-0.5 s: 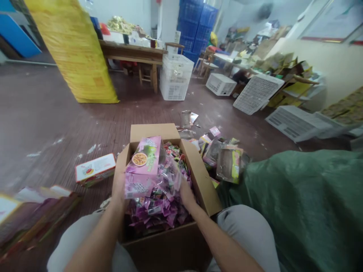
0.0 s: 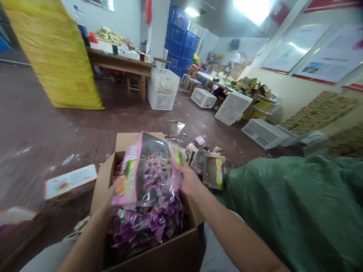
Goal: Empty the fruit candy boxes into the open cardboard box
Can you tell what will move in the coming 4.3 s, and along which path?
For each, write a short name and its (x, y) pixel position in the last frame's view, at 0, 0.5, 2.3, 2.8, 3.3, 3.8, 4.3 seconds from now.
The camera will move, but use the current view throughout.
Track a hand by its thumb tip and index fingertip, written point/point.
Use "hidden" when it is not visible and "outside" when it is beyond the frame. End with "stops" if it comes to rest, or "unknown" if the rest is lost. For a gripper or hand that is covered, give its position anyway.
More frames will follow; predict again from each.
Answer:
orange grapefruit candy box: (71, 185) (71, 185) (147, 194) (152, 188) (155, 195) (151, 195) (148, 209)

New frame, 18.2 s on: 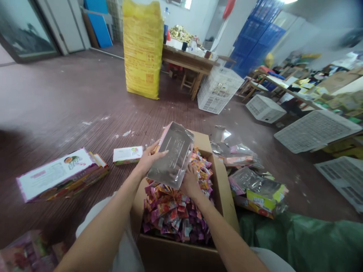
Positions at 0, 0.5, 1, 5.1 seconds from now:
yellow and pink grapefruit candy box: (171, 155) (150, 147) (155, 161) (245, 170)
left hand: (168, 152)/(163, 141) (150, 143)/(145, 139) (156, 148)/(153, 145) unknown
right hand: (176, 177)/(172, 166) (163, 183)/(166, 172) unknown

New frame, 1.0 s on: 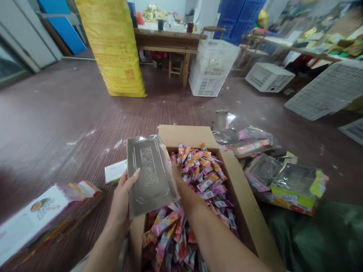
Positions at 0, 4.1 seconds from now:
yellow and pink grapefruit candy box: (151, 175) (266, 166)

